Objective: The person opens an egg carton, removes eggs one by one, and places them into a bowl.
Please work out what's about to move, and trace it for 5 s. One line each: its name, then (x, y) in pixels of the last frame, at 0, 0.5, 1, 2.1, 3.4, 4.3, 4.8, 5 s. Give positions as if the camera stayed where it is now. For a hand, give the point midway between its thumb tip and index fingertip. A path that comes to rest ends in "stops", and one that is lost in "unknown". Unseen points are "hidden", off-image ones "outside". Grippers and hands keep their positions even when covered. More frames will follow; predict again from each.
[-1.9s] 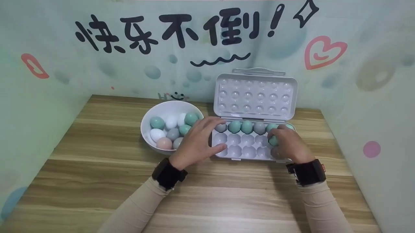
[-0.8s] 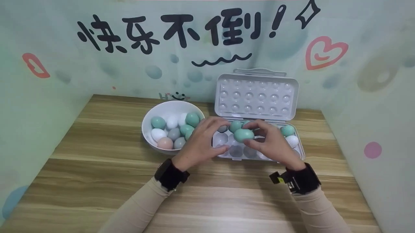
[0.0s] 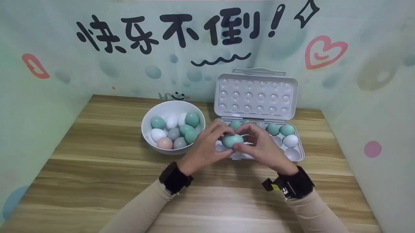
green egg: (232, 140) (228, 139) (213, 125) (176, 110) (177, 109) (173, 112) stops
left hand: (233, 137) (231, 134) (214, 120) (177, 106) (183, 103) (215, 124) (226, 131) (226, 133)
right hand: (233, 136) (237, 131) (250, 122) (264, 117) (270, 117) (282, 132) (284, 137) (285, 140)

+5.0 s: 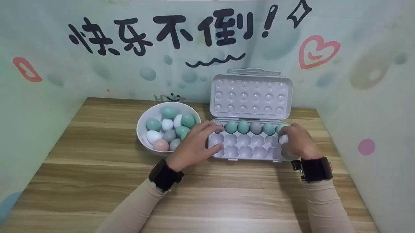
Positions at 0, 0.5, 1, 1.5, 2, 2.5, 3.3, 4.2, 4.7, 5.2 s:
white egg: (284, 139) (283, 140) (284, 138) (259, 130) (235, 135) (227, 141) (201, 126) (161, 124) stops
left hand: (222, 134) (223, 135) (221, 134) (221, 131) (224, 133) (227, 137) (202, 122) (161, 121) (161, 123) (165, 121)
right hand: (281, 139) (281, 142) (283, 136) (257, 126) (234, 129) (228, 135) (234, 128) (236, 123) (230, 119) (220, 114)

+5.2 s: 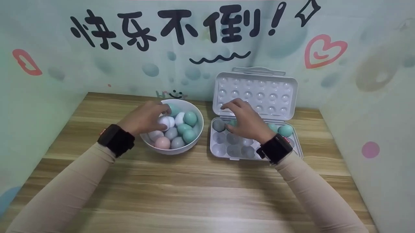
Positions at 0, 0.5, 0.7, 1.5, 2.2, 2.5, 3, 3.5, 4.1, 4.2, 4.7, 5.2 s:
gray egg: (219, 125) (219, 125) (218, 125) (220, 121) (223, 121) (216, 127) (211, 132) (188, 122) (175, 130) stops
left hand: (167, 118) (185, 122) (193, 127) (199, 129) (205, 121) (210, 124) (213, 127) (191, 119) (176, 126) (175, 127) (172, 128) (179, 123)
right hand: (223, 112) (214, 118) (213, 120) (217, 115) (224, 114) (217, 120) (212, 123) (223, 116) (235, 110) stops

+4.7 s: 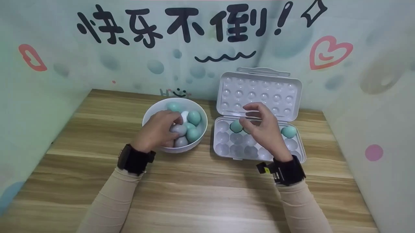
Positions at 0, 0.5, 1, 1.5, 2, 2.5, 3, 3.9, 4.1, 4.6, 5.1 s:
green egg: (236, 126) (236, 126) (236, 126) (233, 126) (233, 126) (234, 120) (221, 125) (210, 129) (205, 125) (196, 114) (196, 118)
left hand: (176, 125) (182, 120) (202, 118) (207, 122) (210, 123) (210, 119) (214, 122) (212, 125) (208, 122) (199, 111) (197, 114)
right hand: (241, 110) (242, 110) (233, 119) (230, 122) (232, 123) (231, 116) (220, 121) (221, 120) (229, 115) (243, 108) (249, 106)

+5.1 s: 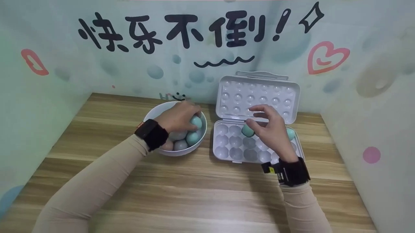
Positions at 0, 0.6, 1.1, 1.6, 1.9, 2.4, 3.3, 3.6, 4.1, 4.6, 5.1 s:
green egg: (248, 130) (248, 130) (248, 130) (248, 130) (248, 130) (245, 129) (245, 124) (242, 123) (232, 130) (227, 134) (214, 125)
left hand: (197, 118) (200, 124) (200, 122) (213, 117) (223, 124) (229, 131) (226, 127) (225, 124) (230, 127) (230, 130) (217, 120)
right hand: (247, 111) (248, 113) (248, 114) (244, 117) (242, 122) (242, 127) (243, 121) (240, 119) (232, 125) (228, 128) (248, 116)

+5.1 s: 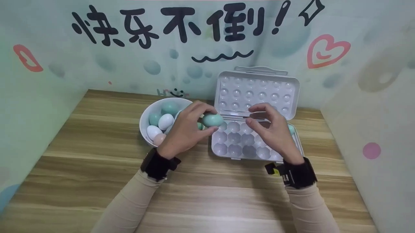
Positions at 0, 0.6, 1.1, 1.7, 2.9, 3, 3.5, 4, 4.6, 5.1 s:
green egg: (213, 120) (187, 109) (182, 113) (180, 114) hidden hidden (179, 113) stops
gray egg: hidden (259, 128) (259, 128) (259, 128) (259, 128) (259, 128) (257, 127) (257, 125) (241, 124) (232, 129)
left hand: (215, 116) (191, 105) (184, 108) (180, 109) (207, 108) (213, 111) (229, 128) (229, 129) (230, 123) (232, 126)
right hand: (247, 111) (256, 108) (256, 109) (258, 108) (255, 116) (254, 119) (255, 124) (255, 122) (240, 119) (232, 123)

